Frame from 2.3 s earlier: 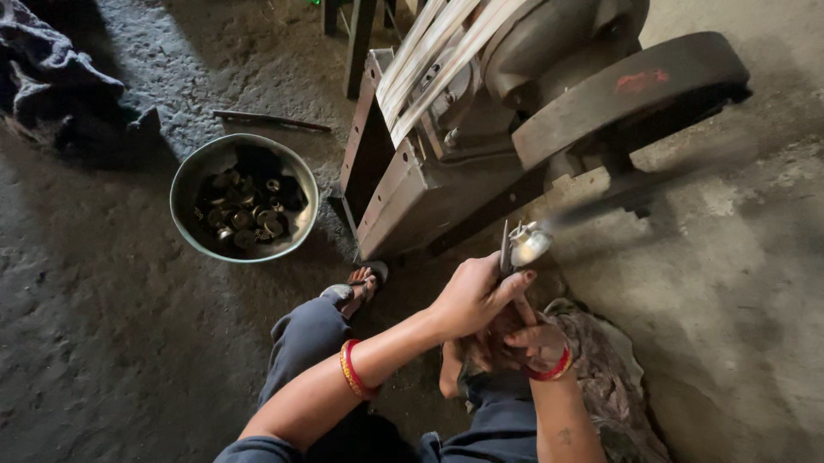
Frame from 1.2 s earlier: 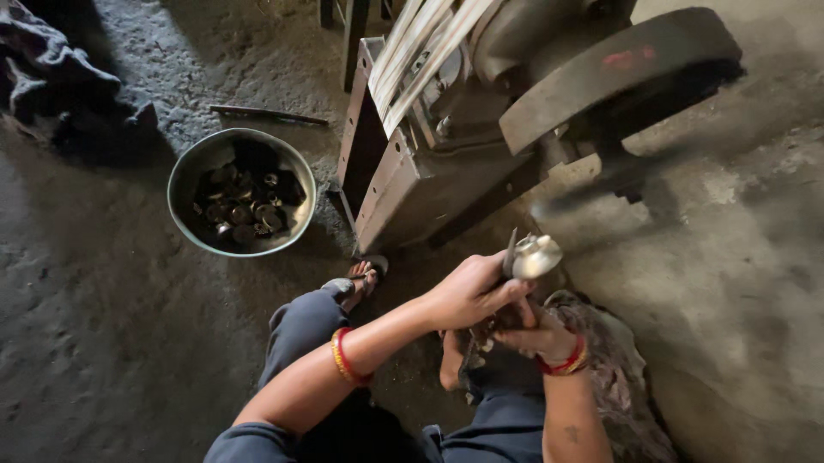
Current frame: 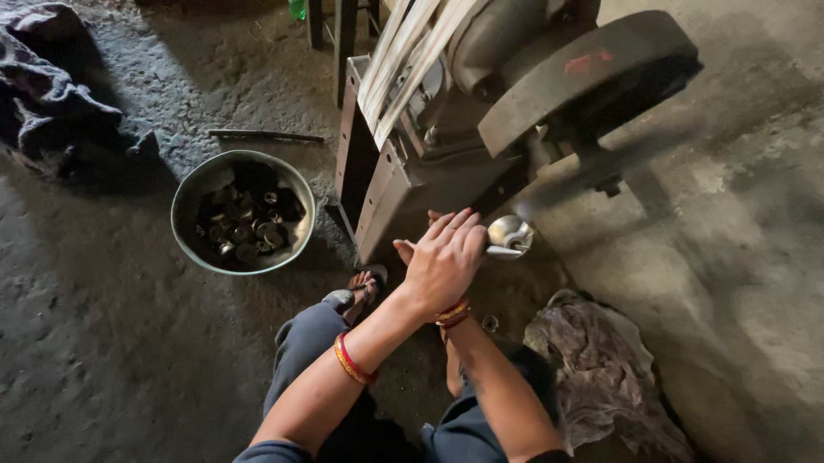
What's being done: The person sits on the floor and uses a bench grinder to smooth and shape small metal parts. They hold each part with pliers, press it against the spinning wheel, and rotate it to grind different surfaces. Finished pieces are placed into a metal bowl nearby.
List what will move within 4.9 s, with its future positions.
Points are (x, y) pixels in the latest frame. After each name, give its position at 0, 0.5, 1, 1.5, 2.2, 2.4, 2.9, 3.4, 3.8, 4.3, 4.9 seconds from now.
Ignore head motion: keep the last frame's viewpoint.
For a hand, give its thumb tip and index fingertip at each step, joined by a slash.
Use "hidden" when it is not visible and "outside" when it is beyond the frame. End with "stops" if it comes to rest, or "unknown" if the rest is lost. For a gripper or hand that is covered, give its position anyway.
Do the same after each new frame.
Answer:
bell-shaped brass part: (510, 234) (512, 234) (516, 232) (518, 229) (521, 225) (516, 232) (518, 235) (520, 234) (521, 236) (536, 239) (512, 246)
metal pliers: (489, 250) (497, 245) (505, 242) (508, 238) (513, 248) (511, 266) (523, 268) (524, 268) (522, 270) (529, 270) (489, 265)
left hand: (477, 251)/(462, 219) (481, 241)/(478, 229) (483, 237)/(480, 227) (485, 234)/(480, 229) (498, 273)/(495, 230) (503, 295)/(488, 261) (525, 288)/(505, 259) (526, 281)/(511, 265) (515, 286)/(509, 264) (521, 285)/(517, 273) (473, 275)/(488, 243)
right hand: (394, 241)/(438, 214) (398, 229)/(433, 213) (409, 224)/(440, 212) (412, 226)/(423, 217) (443, 280)/(443, 255) (465, 315)/(457, 280) (503, 348)/(495, 297) (506, 336)/(502, 277) (492, 338)/(493, 293) (488, 327)/(484, 290) (447, 275)/(462, 256)

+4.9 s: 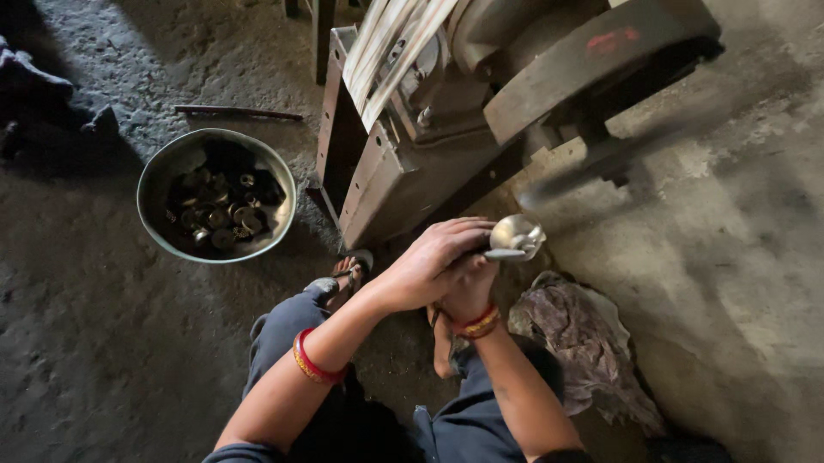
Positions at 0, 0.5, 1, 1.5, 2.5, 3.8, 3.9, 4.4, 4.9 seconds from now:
bell-shaped brass part: (515, 237) (515, 229) (518, 227) (527, 228) (529, 214) (530, 206) (530, 207) (527, 220) (527, 213)
metal pliers: (489, 255) (493, 241) (496, 239) (506, 244) (511, 230) (515, 224) (514, 226) (508, 239) (512, 233)
left hand: (476, 268)/(494, 234) (476, 252)/(491, 225) (482, 259)/(492, 224) (490, 260)/(500, 226) (490, 245)/(486, 236) (484, 242)/(485, 223) (484, 243)/(485, 224) (481, 253)/(488, 218) (482, 246)/(484, 222)
right hand: (442, 261)/(458, 242) (463, 240)/(439, 229) (456, 249)/(431, 229) (445, 241)/(434, 220) (431, 250)/(427, 229) (419, 242)/(423, 223) (418, 237)/(422, 218) (409, 251)/(428, 221) (414, 253)/(423, 231)

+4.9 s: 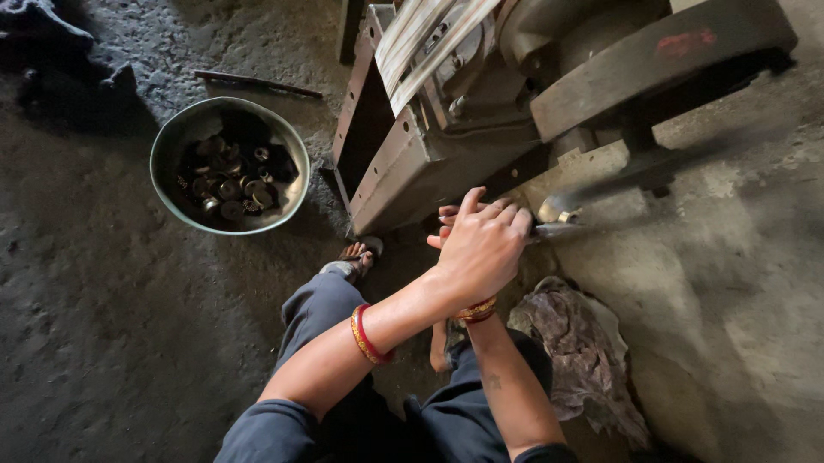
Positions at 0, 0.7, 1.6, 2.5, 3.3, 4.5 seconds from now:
bell-shaped brass part: (556, 212) (563, 214) (533, 218) (498, 260) (474, 249) (488, 263)
metal pliers: (538, 230) (548, 231) (513, 239) (488, 287) (470, 279) (489, 278)
left hand: (509, 241)/(513, 216) (517, 243)/(521, 216) (502, 257)/(505, 219) (494, 297)/(516, 234) (456, 276)/(496, 223) (490, 278)/(522, 240)
right hand: (435, 243)/(447, 222) (441, 236)/(451, 214) (439, 247)/(438, 219) (501, 240)/(480, 240) (441, 280)/(439, 258) (446, 299)/(448, 277)

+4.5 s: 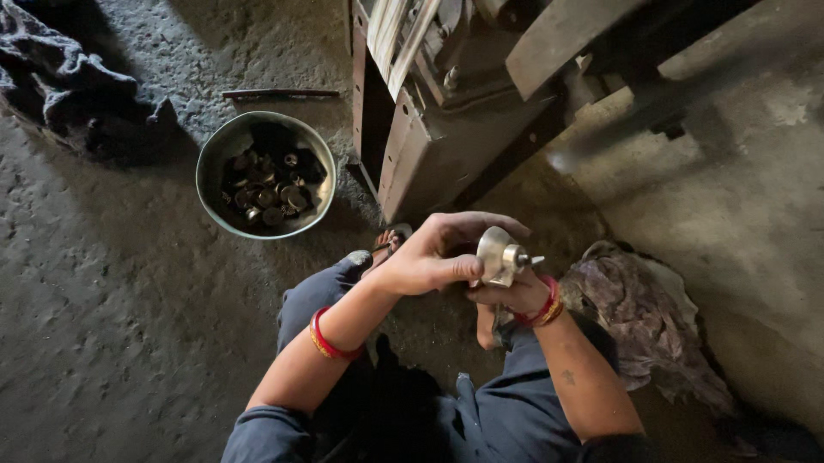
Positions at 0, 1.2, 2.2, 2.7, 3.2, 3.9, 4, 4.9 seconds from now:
bell-shaped brass part: (501, 256) (531, 210) (535, 205) (542, 206) (539, 205) (535, 200) (536, 201) (540, 210)
metal pliers: (515, 269) (517, 233) (523, 231) (528, 230) (526, 229) (522, 227) (524, 228) (525, 234)
left hand: (479, 273)/(519, 228) (535, 243)/(526, 203) (528, 240)/(526, 199) (527, 244)/(526, 203) (527, 243)/(526, 202) (539, 243)/(528, 204) stops
right hand: (476, 296)/(473, 274) (502, 223)/(496, 209) (495, 234)/(494, 209) (522, 235)/(503, 212) (523, 235)/(507, 212) (500, 228)/(501, 206) (504, 228)/(505, 205) (502, 232)/(499, 211)

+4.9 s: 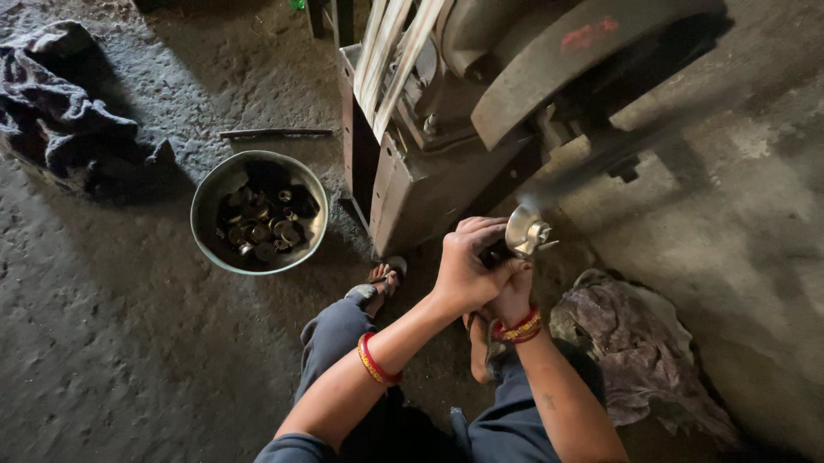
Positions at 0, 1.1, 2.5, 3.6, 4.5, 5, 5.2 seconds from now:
bell-shaped brass part: (527, 233) (535, 220) (532, 227) (486, 246) (519, 234) (521, 226) (525, 226)
metal pliers: (514, 256) (523, 244) (522, 246) (484, 274) (504, 257) (501, 248) (505, 247)
left hand: (524, 268)/(514, 226) (523, 254)/(516, 226) (528, 265)/(520, 233) (476, 284)/(495, 219) (507, 270)/(501, 224) (504, 267)/(498, 233) (502, 267)/(500, 234)
right hand: (492, 255)/(488, 234) (499, 253)/(498, 233) (498, 252)/(492, 234) (457, 292)/(454, 280) (472, 256)/(472, 242) (494, 253)/(465, 238) (499, 257)/(469, 241)

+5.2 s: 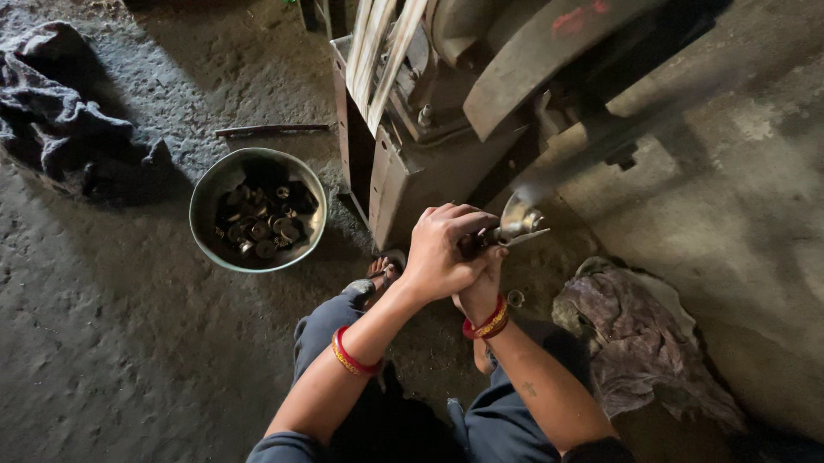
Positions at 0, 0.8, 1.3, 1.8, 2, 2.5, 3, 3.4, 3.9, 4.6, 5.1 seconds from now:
bell-shaped brass part: (520, 216) (522, 209) (529, 200) (525, 195) (527, 192) (531, 186) (508, 191) (507, 195) (520, 205) (523, 201) (502, 201)
metal pliers: (501, 238) (506, 234) (512, 226) (513, 218) (514, 214) (517, 204) (500, 222) (496, 223) (508, 231) (508, 226) (501, 231)
left hand: (495, 258)/(493, 225) (499, 250)/(495, 220) (512, 241)/(501, 216) (512, 231)/(500, 209) (513, 228)/(501, 205) (515, 217)/(503, 198) (503, 233)/(497, 202) (498, 236)/(495, 199) (506, 247)/(502, 206) (505, 239)/(498, 211) (505, 239)/(502, 217)
right hand: (496, 248)/(466, 233) (502, 248)/(479, 229) (510, 242)/(480, 225) (478, 235)/(478, 225) (485, 231)/(482, 222) (488, 223)/(485, 210) (487, 225)/(481, 207) (496, 230)/(483, 203) (490, 229)/(483, 212) (490, 227)/(478, 217) (483, 230)/(477, 224)

